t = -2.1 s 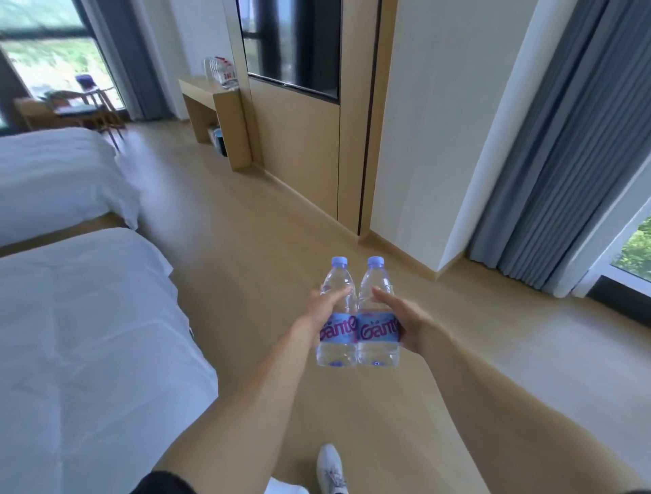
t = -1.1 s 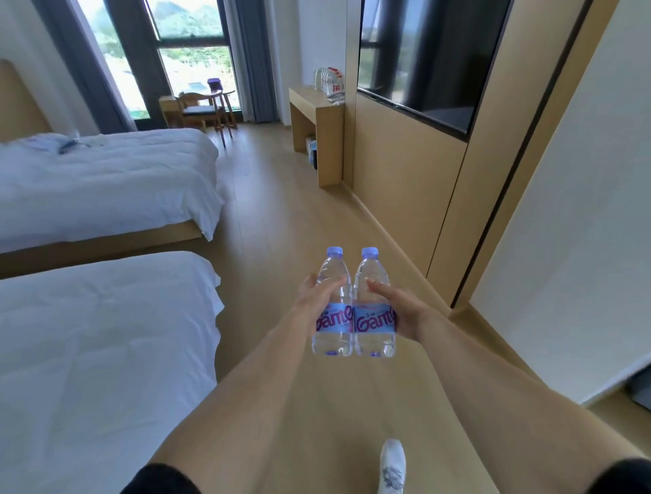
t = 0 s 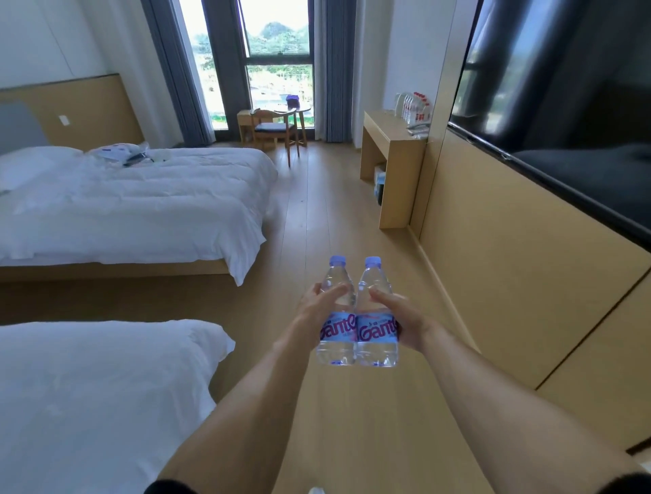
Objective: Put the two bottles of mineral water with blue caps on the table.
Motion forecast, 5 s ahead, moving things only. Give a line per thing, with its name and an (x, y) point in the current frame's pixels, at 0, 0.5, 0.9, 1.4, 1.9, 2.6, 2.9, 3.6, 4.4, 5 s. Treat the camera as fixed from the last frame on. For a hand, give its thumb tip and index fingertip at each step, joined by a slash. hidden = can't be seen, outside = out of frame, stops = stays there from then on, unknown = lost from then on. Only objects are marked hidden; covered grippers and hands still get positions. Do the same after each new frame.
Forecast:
blue-capped Ganten water bottle: (338, 313) (330, 224) (335, 194) (337, 165) (328, 149) (321, 133) (318, 125) (323, 116) (341, 109) (367, 106)
blue-capped Ganten water bottle: (376, 314) (358, 227) (358, 197) (355, 167) (344, 150) (334, 132) (330, 124) (333, 117) (349, 111) (374, 106)
left hand: (353, 288)/(341, 290) (340, 205)/(334, 212) (343, 178)/(336, 185) (342, 151)/(336, 157) (332, 137)/(328, 143) (324, 123)/(322, 128) (321, 117)/(318, 121) (326, 109)/(324, 113) (345, 103)/(343, 106) (371, 100)/(370, 104)
right hand: (365, 291)/(359, 298) (352, 209)/(349, 219) (353, 183)/(350, 191) (350, 154)/(347, 164) (340, 140)/(338, 148) (331, 124)/(329, 131) (327, 117)/(325, 123) (331, 110)/(331, 115) (349, 105)/(348, 109) (373, 101)/(373, 105)

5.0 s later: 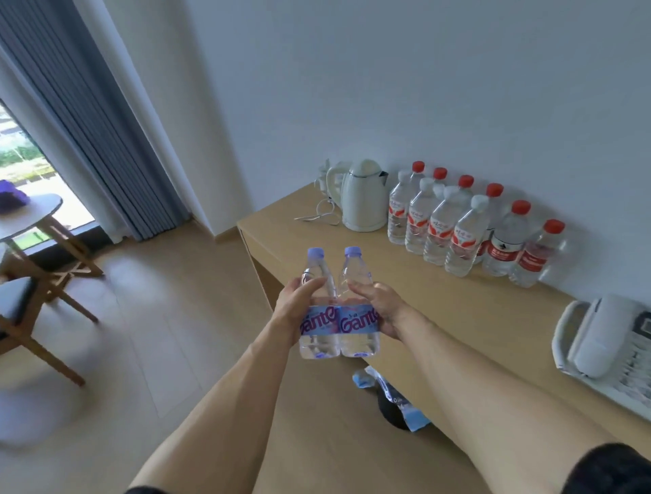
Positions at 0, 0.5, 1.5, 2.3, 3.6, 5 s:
blue-capped Ganten water bottle: (318, 306) (415, 240) (475, 226) (485, 214) (495, 207) (490, 204)
blue-capped Ganten water bottle: (357, 304) (456, 284) (517, 290) (517, 288) (517, 291) (527, 272)
left hand: (325, 280)/(318, 284) (433, 251)/(424, 252) (478, 276)/(485, 251) (494, 252)/(505, 234) (498, 231)/(501, 229) (495, 226)/(501, 229)
right hand: (343, 284)/(342, 291) (447, 258)/(447, 264) (499, 285)/(529, 267) (506, 285)/(528, 259) (509, 282)/(532, 264) (522, 264)/(546, 253)

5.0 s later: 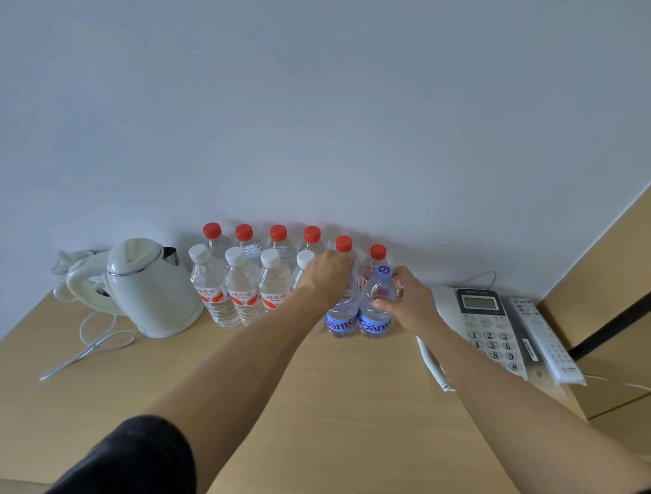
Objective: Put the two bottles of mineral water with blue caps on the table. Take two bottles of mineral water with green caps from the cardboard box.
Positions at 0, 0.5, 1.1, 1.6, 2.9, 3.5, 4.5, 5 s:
blue-capped Ganten water bottle: (343, 305) (341, 309) (334, 320) (334, 320) hidden hidden hidden hidden
left hand: (334, 276)/(341, 276) (334, 275)/(343, 277) (364, 249)/(360, 250) (479, 251)/(459, 244) unknown
right hand: (375, 304)/(387, 283) (376, 306)/(388, 282) (407, 292)/(415, 264) (513, 297)/(532, 283) unknown

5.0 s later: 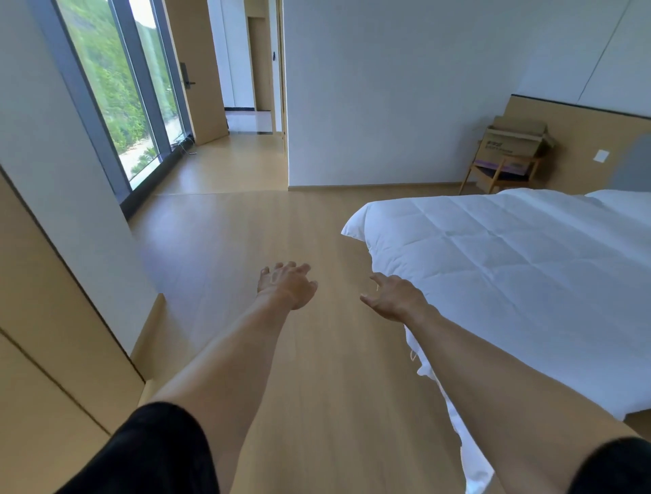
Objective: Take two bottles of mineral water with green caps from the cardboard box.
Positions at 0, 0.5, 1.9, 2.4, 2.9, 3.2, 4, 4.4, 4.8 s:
left hand: (315, 280)/(307, 267) (306, 220)/(300, 214) (306, 141)/(304, 140) (315, 137)/(313, 137) (332, 123)/(330, 123) (346, 122)/(345, 122) (392, 118)/(395, 119) (418, 120)/(420, 121) (447, 120)/(450, 121)
right hand: (361, 294)/(372, 276) (331, 227)/(340, 217) (316, 145)/(322, 143) (322, 140)/(328, 140) (339, 128)/(344, 128) (352, 128)/(358, 128) (395, 122)/(402, 122) (420, 125)/(428, 125) (447, 126)/(454, 127)

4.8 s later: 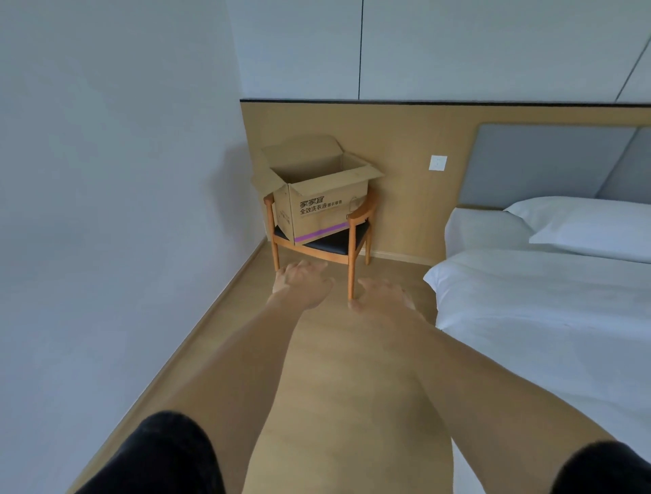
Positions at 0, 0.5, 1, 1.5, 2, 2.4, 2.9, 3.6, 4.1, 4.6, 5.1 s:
green-label water bottle with green-and-white cap: hidden hidden hidden (301, 188) (301, 188) (301, 188) (302, 189) (304, 191) (305, 193) (323, 190) (323, 190)
left hand: (326, 277)/(323, 267) (367, 211)/(364, 210) (376, 183)/(375, 181) (368, 158)/(364, 156) (349, 153)/(343, 150) (332, 154)/(326, 153) (308, 167)/(301, 168) (302, 190)/(296, 190) (299, 190)/(298, 192) (322, 188)/(322, 189) (308, 197)/(304, 199)
right hand: (351, 300)/(360, 281) (388, 221)/(398, 215) (397, 183)/(407, 178) (390, 152)/(393, 149) (367, 150)/(367, 146) (349, 147)/(350, 144) (332, 161)/(331, 159) (330, 174)/(329, 174) (330, 178)/(329, 178) (337, 180)/(334, 179) (333, 187)/(329, 185)

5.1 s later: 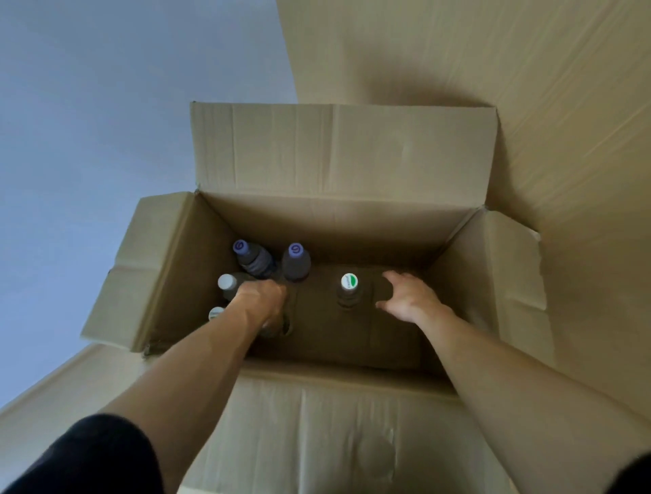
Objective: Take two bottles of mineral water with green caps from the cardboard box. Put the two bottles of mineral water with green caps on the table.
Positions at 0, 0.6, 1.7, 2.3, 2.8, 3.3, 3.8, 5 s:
green-label water bottle with green-and-white cap: (350, 290) (351, 288) (354, 289) (360, 287) (356, 285) (341, 275) (210, 345) hidden
green-label water bottle with green-and-white cap: (272, 317) (302, 294) (315, 284) (301, 276) (282, 288) (253, 303) (123, 422) hidden
left hand: (276, 317)/(278, 301) (297, 286)/(298, 280) (320, 305)/(315, 279) (319, 255)/(322, 253) (297, 244)/(317, 251) (273, 263)/(280, 257) (132, 363)/(170, 344) unknown
right hand: (376, 303)/(384, 270) (356, 309)/(363, 271) (345, 309)/(359, 275) (350, 261)/(358, 258) (362, 220)/(339, 236) (321, 220)/(314, 236) (167, 308)/(171, 331) unknown

